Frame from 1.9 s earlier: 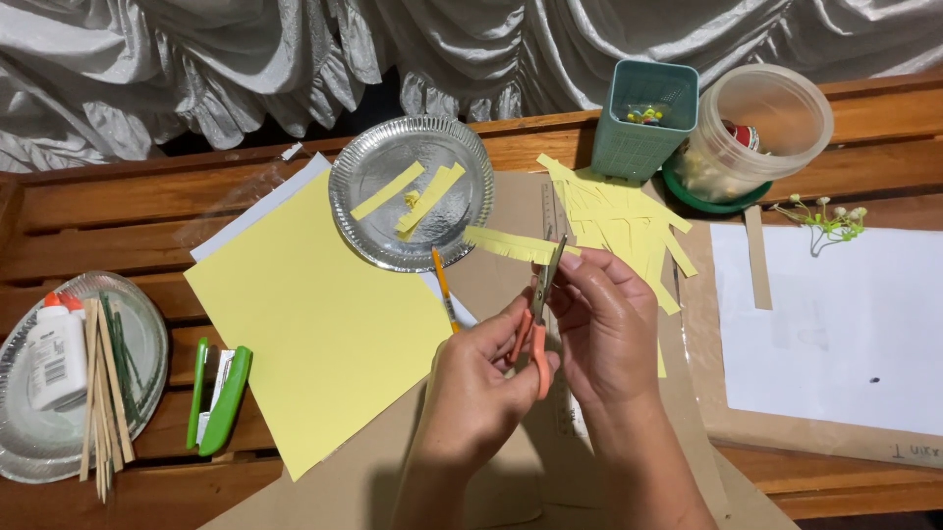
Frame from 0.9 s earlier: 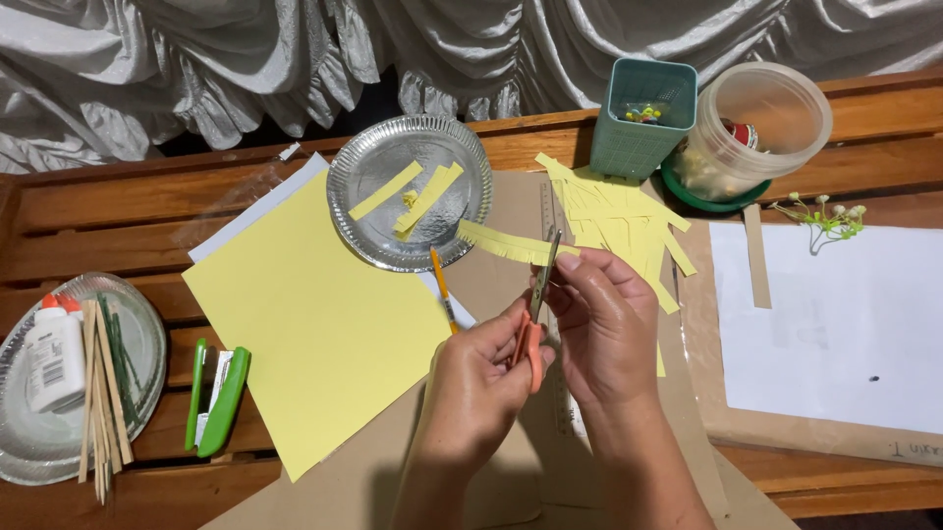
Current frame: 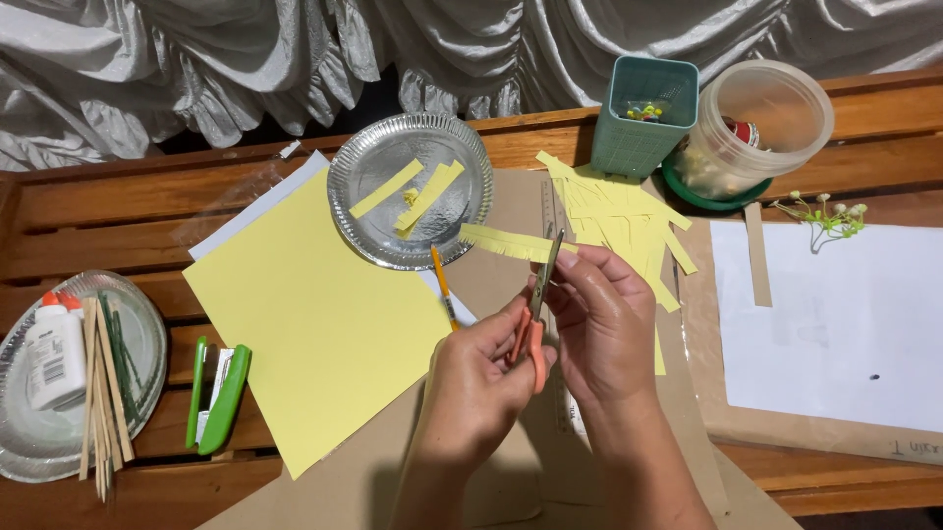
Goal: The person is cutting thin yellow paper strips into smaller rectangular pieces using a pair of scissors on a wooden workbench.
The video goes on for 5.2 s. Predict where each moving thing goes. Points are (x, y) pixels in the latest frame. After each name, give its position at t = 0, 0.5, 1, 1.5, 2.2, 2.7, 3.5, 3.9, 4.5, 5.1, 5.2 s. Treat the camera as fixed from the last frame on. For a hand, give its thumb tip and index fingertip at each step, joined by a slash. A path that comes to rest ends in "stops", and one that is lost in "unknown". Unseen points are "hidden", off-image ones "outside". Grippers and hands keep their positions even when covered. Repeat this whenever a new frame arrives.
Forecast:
left hand: (551, 351)/(548, 291) (546, 351)/(553, 293) (546, 347)/(560, 297) (551, 356)/(526, 291) (550, 349)/(545, 290) (545, 351)/(553, 297) (545, 357)/(522, 292) (546, 351)/(530, 292) (544, 348)/(546, 291) stops

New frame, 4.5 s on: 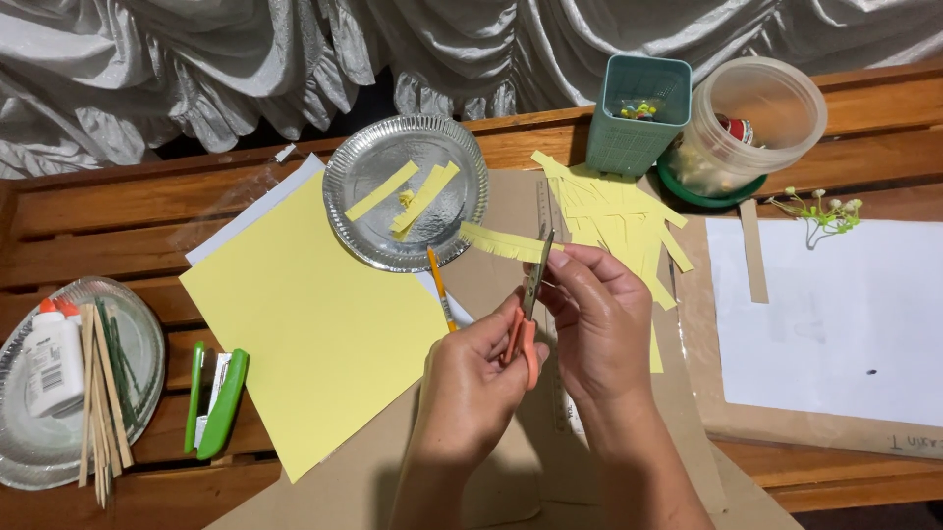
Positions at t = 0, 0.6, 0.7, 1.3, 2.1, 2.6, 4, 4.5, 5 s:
orange-handled scissors: (528, 311) (525, 309) (523, 308) (516, 304) (505, 302) (518, 308) stops
fringed yellow paper strip: (511, 246) (511, 244) (503, 243) (503, 242) (490, 239) (501, 245) (515, 241) (500, 248) (498, 246)
left hand: (540, 347)/(541, 290) (537, 348)/(539, 290) (537, 345)/(541, 289) (534, 344)/(515, 294) (526, 340)/(506, 290) (529, 347)/(515, 294) stops
right hand: (553, 256)/(557, 258) (549, 257)/(555, 256) (548, 256)/(551, 252) (545, 256)/(541, 253) (564, 253)/(617, 186) (548, 259)/(545, 252) (554, 255)/(551, 254) (550, 257)/(549, 262) (549, 259)/(548, 263)

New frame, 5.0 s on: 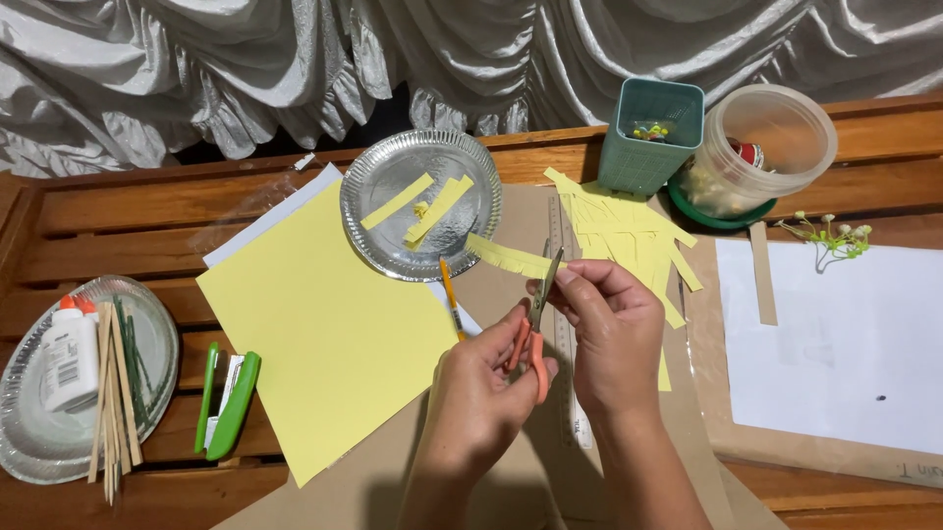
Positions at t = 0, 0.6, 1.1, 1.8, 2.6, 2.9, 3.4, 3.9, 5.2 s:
left hand: (553, 363)/(533, 306) (552, 362)/(543, 313) (549, 362)/(553, 320) (554, 371)/(528, 310) (557, 367)/(533, 308) (556, 365)/(535, 312) (551, 363)/(555, 324) (550, 365)/(554, 322) (551, 370)/(528, 309)

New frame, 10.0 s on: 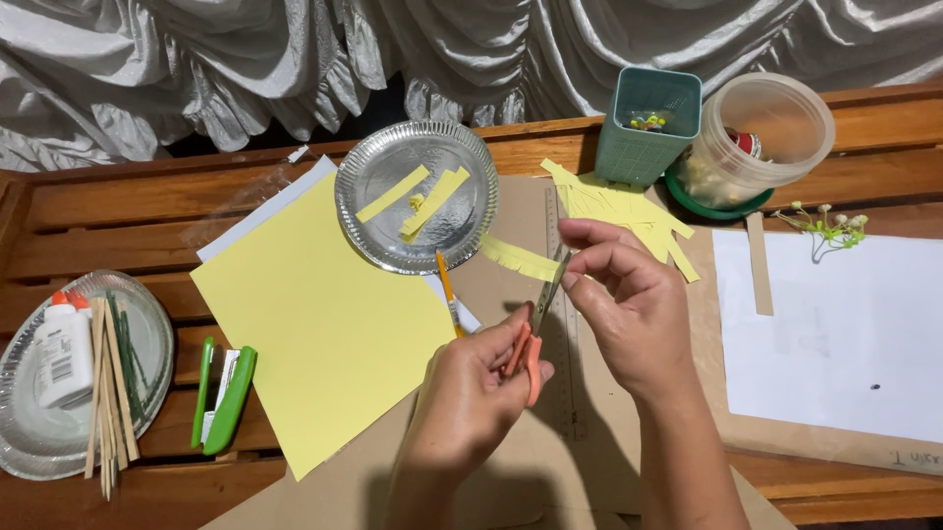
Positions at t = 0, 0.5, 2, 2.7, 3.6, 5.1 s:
left hand: (548, 367)/(535, 309) (540, 377)/(525, 313) (543, 372)/(532, 313) (544, 372)/(538, 314) (538, 369)/(523, 308) (530, 355)/(524, 311)

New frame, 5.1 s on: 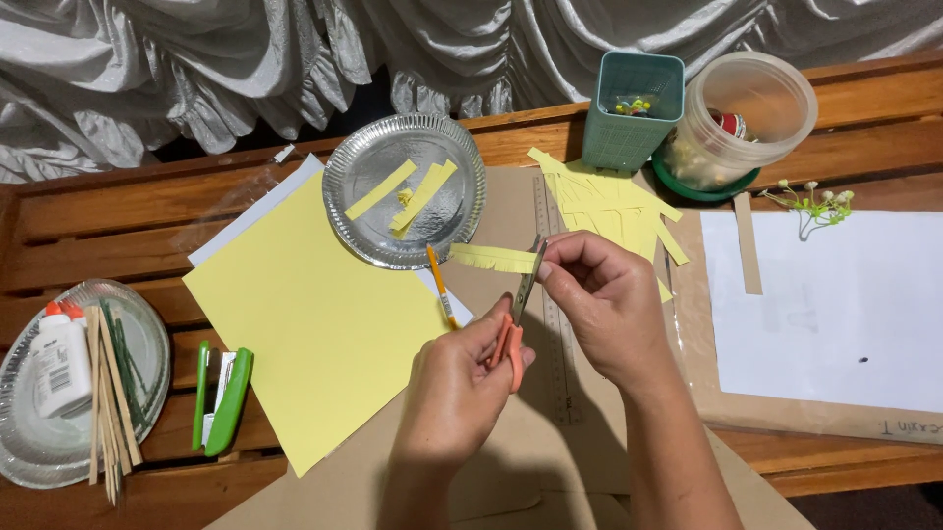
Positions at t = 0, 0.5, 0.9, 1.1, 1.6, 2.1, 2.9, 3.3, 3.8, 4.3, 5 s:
orange-handled scissors: (516, 317) (490, 328) (353, 305) (367, 320) (364, 330) stops
fringed yellow paper strip: (495, 259) (521, 248) (500, 196) (488, 228) (473, 233) (518, 270) stops
orange-yellow pencil: (449, 315) (449, 315) (449, 315) (449, 315) (449, 315) (448, 321) (431, 245) (453, 248) (456, 248) (457, 250) (465, 246)
left hand: (518, 344)/(513, 302) (497, 368)/(494, 314) (361, 337)/(346, 340) (365, 350)/(358, 355) (358, 351)/(357, 353) (468, 318)/(440, 330) (488, 241)/(483, 236) (504, 251)/(502, 248) (501, 258)/(495, 262) (504, 253)/(496, 257) (508, 243)/(504, 251)
right hand: (540, 269)/(543, 271) (547, 256)/(541, 256) (541, 230)/(537, 231) (540, 286)/(534, 271) (501, 256)/(491, 249) (547, 301)/(540, 276) (520, 292)/(528, 251) (523, 287)/(529, 250) stops

